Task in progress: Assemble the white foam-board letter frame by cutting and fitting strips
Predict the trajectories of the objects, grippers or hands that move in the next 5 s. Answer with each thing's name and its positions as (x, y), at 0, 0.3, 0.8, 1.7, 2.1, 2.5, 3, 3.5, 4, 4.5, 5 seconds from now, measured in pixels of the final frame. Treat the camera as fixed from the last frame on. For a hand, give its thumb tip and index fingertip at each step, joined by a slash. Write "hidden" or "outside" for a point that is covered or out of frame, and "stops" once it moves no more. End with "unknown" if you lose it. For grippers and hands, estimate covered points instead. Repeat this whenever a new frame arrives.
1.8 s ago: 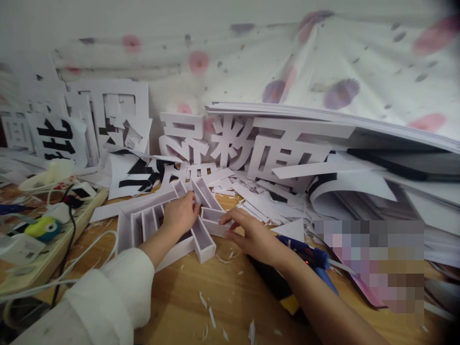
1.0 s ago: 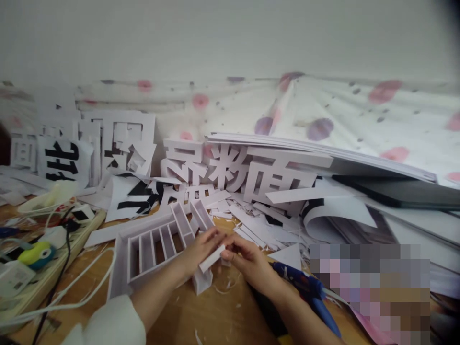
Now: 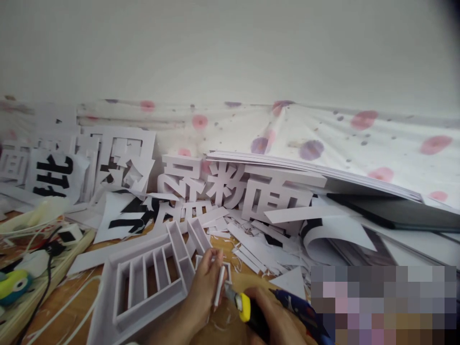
small white foam-board strip: (219, 286) (222, 286) (223, 287) (224, 295) (222, 301) (221, 304) (214, 292) (218, 289) (235, 295) (229, 286) (232, 289)
yellow and black utility knife: (254, 315) (247, 318) (248, 316) (253, 308) (256, 307) (256, 308) (257, 305) (240, 313) (263, 300) (254, 316) (261, 310)
left hand: (225, 249)/(222, 258) (226, 252)/(224, 258) (227, 252)/(224, 257) (227, 256)/(226, 258) (226, 256)/(226, 259) (227, 257)/(225, 261) (219, 252)/(216, 255) (214, 250)/(211, 253) (237, 262)/(240, 272) (230, 263)/(226, 259) (230, 266)/(227, 263)
right hand: (255, 333)/(236, 304) (237, 318)/(233, 307) (242, 315)/(235, 307) (249, 310)/(240, 301) (251, 308)/(241, 296) (253, 309)/(244, 297) (255, 303)/(246, 293) (221, 316)/(223, 292) (246, 292)/(238, 289) (246, 315)/(240, 307) (252, 306)/(247, 303)

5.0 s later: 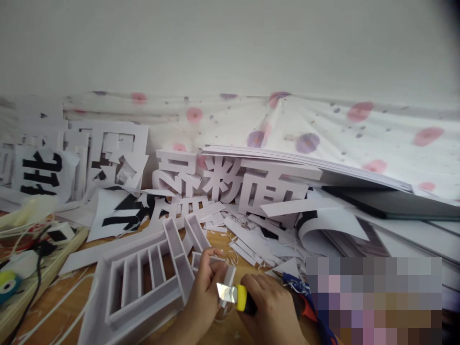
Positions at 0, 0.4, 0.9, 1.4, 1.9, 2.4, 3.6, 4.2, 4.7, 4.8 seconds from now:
small white foam-board strip: (228, 283) (226, 289) (227, 290) (227, 292) (226, 293) (227, 290) (231, 296) (233, 305) (233, 304) (233, 308)
yellow and black utility knife: (257, 302) (264, 286) (262, 294) (265, 289) (263, 292) (265, 284) (263, 308) stops
left hand: (226, 261)/(223, 258) (225, 262)/(223, 257) (225, 262)/(222, 258) (225, 263)/(222, 262) (226, 263)/(222, 262) (232, 264)/(230, 265) (235, 286)/(229, 262) (239, 296)/(228, 266) (240, 292)/(227, 263) (241, 297)/(229, 266)
right hand: (249, 299)/(244, 295) (258, 282)/(252, 279) (253, 291)/(248, 290) (256, 285)/(253, 283) (255, 287)/(251, 287) (245, 283)/(241, 267) (258, 314)/(245, 306) (255, 314)/(247, 309) stops

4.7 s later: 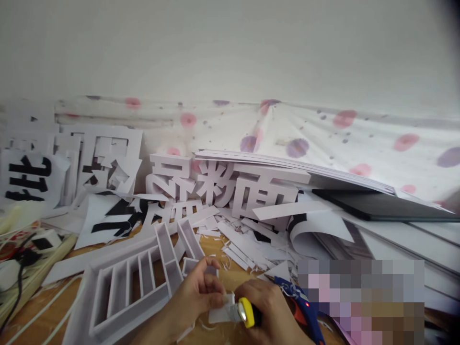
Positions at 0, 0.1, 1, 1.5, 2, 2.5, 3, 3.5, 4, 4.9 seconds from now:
small white foam-board strip: (221, 310) (222, 313) (232, 309) (226, 289) (227, 293) (225, 282) (216, 277) (222, 286) (224, 288) (222, 299)
yellow and black utility knife: (252, 314) (252, 315) (258, 300) (256, 306) (257, 308) (259, 287) (257, 288) (247, 315) (249, 311) (260, 289)
left hand: (228, 297)/(217, 268) (229, 302)/(219, 271) (228, 331)/(228, 278) (228, 305)/(215, 260) (226, 305)/(217, 264) (229, 293)/(216, 259) (220, 268)/(213, 251) (224, 276)/(220, 264) (225, 278)/(220, 266) (228, 282)/(221, 268)
right hand: (247, 320)/(236, 315) (246, 319)/(237, 315) (233, 305)/(235, 309) (250, 309)/(246, 306) (249, 306)/(244, 305) (244, 280)/(247, 290) (240, 282)/(242, 289) (240, 318)/(231, 307) (240, 311)/(232, 305) (250, 286)/(247, 284)

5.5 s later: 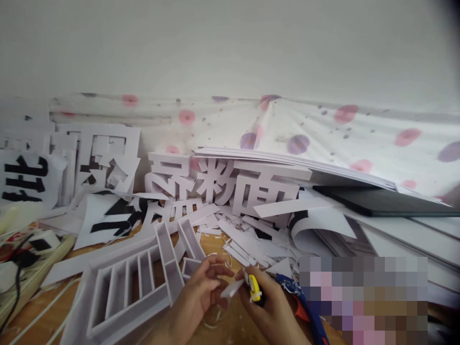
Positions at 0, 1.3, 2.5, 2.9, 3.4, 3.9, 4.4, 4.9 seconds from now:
small white foam-board strip: (232, 288) (220, 286) (212, 265) (207, 269) (194, 300) (186, 293) (184, 288) (184, 288)
yellow and black utility knife: (257, 291) (249, 297) (248, 293) (251, 313) (259, 319) stops
left hand: (225, 280)/(226, 264) (223, 267)/(221, 264) (213, 261)/(202, 245) (208, 267)/(199, 247) (181, 295)/(183, 262) (179, 294)/(185, 271) (180, 291)/(184, 272) (180, 290)/(184, 272)
right hand: (240, 288)/(235, 285) (239, 296)/(237, 292) (248, 291)/(244, 277) (245, 278)/(241, 288) (202, 294)/(195, 293) (193, 311)/(184, 317) (191, 324)/(189, 327) (191, 322)/(192, 326)

